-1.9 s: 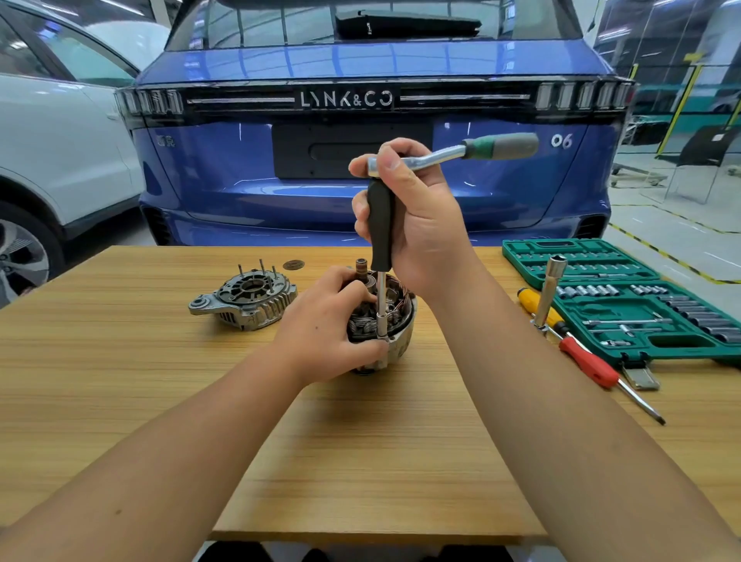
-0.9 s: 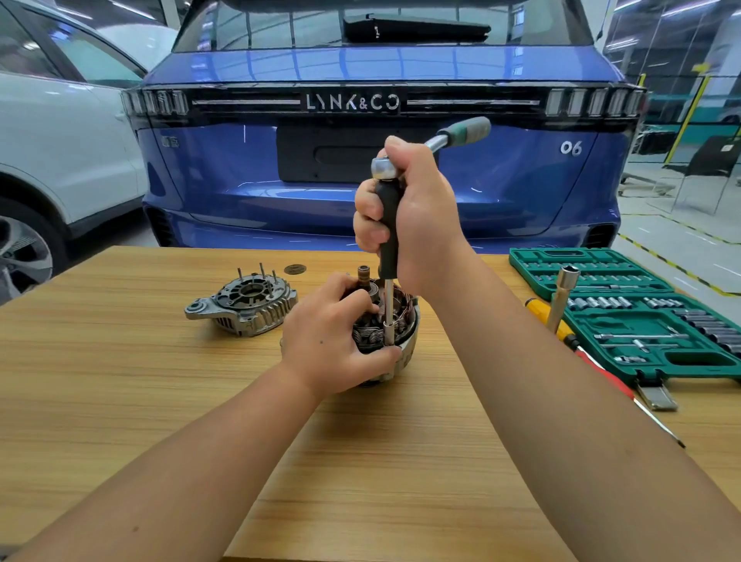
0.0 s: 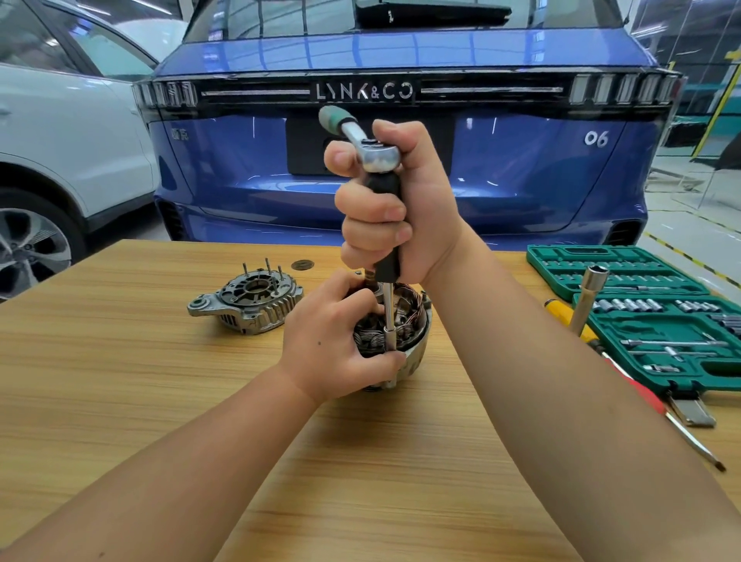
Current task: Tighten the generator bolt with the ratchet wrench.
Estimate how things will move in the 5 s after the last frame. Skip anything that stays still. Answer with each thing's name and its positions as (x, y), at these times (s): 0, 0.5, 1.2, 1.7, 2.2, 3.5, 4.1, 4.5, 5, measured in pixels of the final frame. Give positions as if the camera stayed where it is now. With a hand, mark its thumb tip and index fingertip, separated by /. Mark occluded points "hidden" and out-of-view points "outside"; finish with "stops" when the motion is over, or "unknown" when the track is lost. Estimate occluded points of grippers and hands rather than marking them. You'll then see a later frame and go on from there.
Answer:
green-handled ratchet wrench with black socket extension: (380, 158) (385, 158) (388, 160) (387, 159) (348, 164) (413, 159) (416, 157) (398, 168) (436, 163)
left hand: (404, 350)/(378, 318) (401, 354)/(384, 314) (401, 354)/(382, 318) (402, 353)/(379, 316) (398, 358)/(385, 304) (411, 348)/(381, 314) stops
right hand: (356, 140)/(343, 174) (370, 139)/(353, 176) (387, 142)/(393, 141) (385, 143)/(383, 142) (347, 147)/(343, 149) (401, 137)/(408, 158) (427, 146)/(420, 134) (423, 182)/(380, 146) (458, 113)/(404, 134)

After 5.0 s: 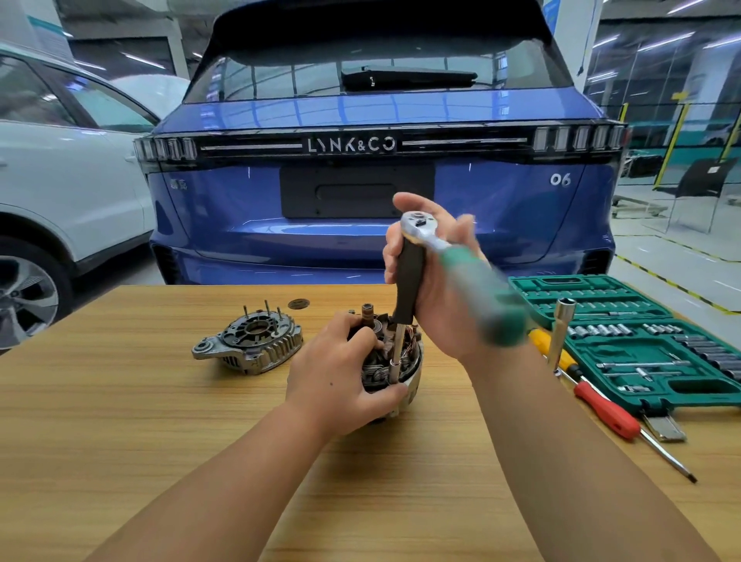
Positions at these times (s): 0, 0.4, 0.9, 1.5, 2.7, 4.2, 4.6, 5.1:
green-handled ratchet wrench with black socket extension: (418, 228) (415, 216) (384, 222) (419, 216) (389, 225) (413, 218) (399, 219) (415, 218)
right hand: (432, 199)/(391, 202) (396, 234)/(374, 216) (362, 241)/(364, 211) (383, 220)/(379, 221) (365, 242)/(359, 206) (371, 211)/(375, 228) (369, 235)/(373, 198) (376, 210)/(378, 224)

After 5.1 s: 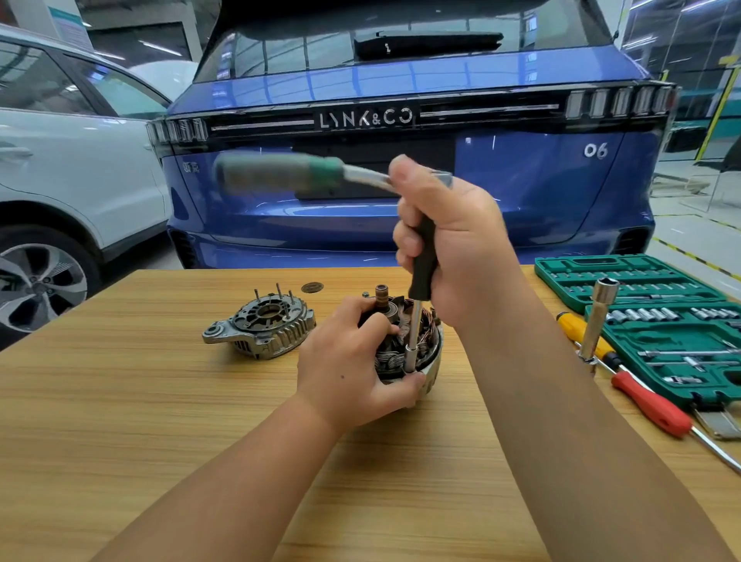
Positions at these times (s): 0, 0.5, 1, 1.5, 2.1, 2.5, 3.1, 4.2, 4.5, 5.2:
green-handled ratchet wrench with black socket extension: (435, 182) (402, 190) (441, 181) (397, 191) (446, 180) (401, 188) (440, 179) (432, 181) (409, 188) (440, 183)
right hand: (390, 174)/(392, 191) (392, 209)/(368, 160) (394, 173)/(399, 200) (394, 199)/(361, 154) (398, 179)/(401, 194) (402, 204)/(367, 151) (395, 186)/(394, 191) (394, 189)/(378, 193) (374, 210)/(378, 159) (390, 187)/(394, 198)

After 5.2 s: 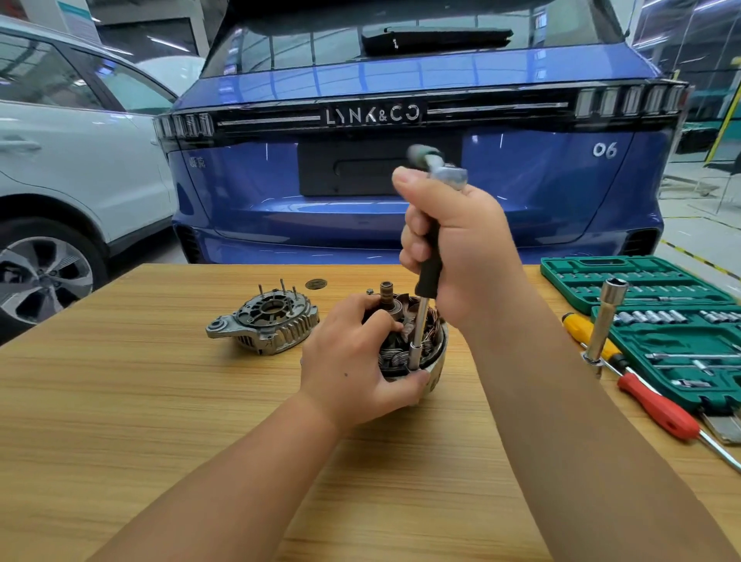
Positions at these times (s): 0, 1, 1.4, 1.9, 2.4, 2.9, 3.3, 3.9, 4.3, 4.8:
green-handled ratchet wrench with black socket extension: (448, 178) (433, 178) (431, 183) (415, 184) (431, 180) (417, 185) (429, 178) (412, 186) (435, 177) (420, 182)
right hand: (396, 181)/(401, 193) (391, 183)/(396, 191) (385, 196)/(392, 136) (418, 160)/(384, 148) (391, 198)/(393, 147) (425, 152)/(382, 157) (390, 192)/(388, 156) (410, 157)/(381, 158) (398, 196)/(403, 141) (425, 167)/(387, 144)

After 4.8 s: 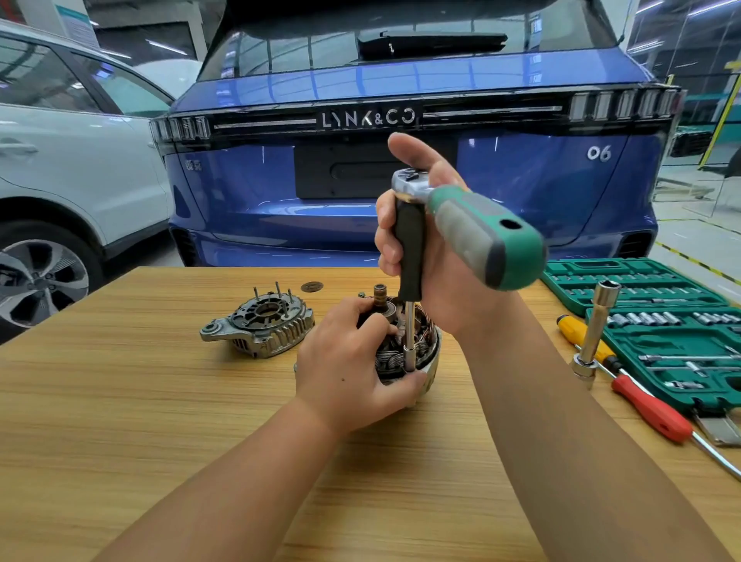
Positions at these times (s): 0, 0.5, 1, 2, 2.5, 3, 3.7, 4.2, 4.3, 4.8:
right hand: (417, 170)/(379, 147) (378, 206)/(377, 156) (441, 161)/(368, 160) (451, 160)/(369, 156) (382, 209)/(376, 173) (443, 177)/(371, 156) (384, 205)/(388, 150) (407, 174)/(366, 165) (392, 174)/(388, 182) (386, 216)/(381, 153)

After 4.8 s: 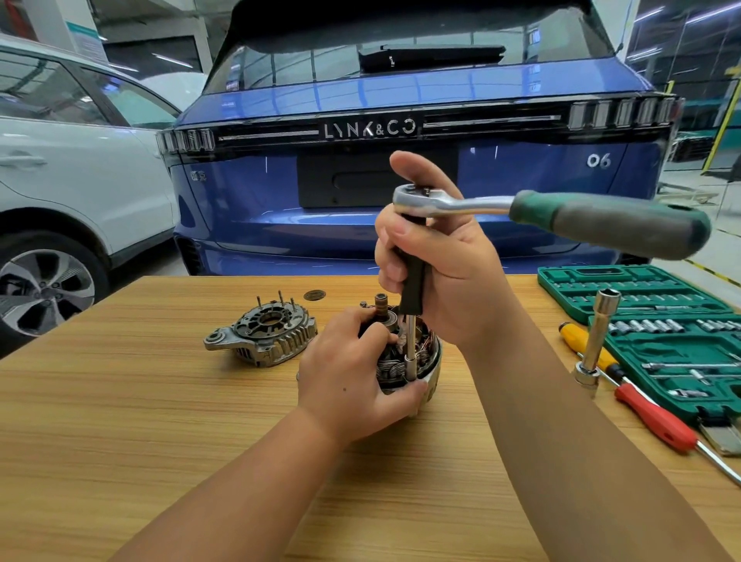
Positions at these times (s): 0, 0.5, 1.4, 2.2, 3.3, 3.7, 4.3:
green-handled ratchet wrench with black socket extension: (417, 202) (421, 195) (416, 198) (400, 206) (404, 202) (411, 198) (428, 192)
right hand: (384, 228)/(378, 168) (412, 174)/(393, 188) (447, 172)/(377, 172) (414, 197)/(359, 166) (430, 189)/(365, 177) (446, 170)/(371, 179) (396, 216)/(389, 185)

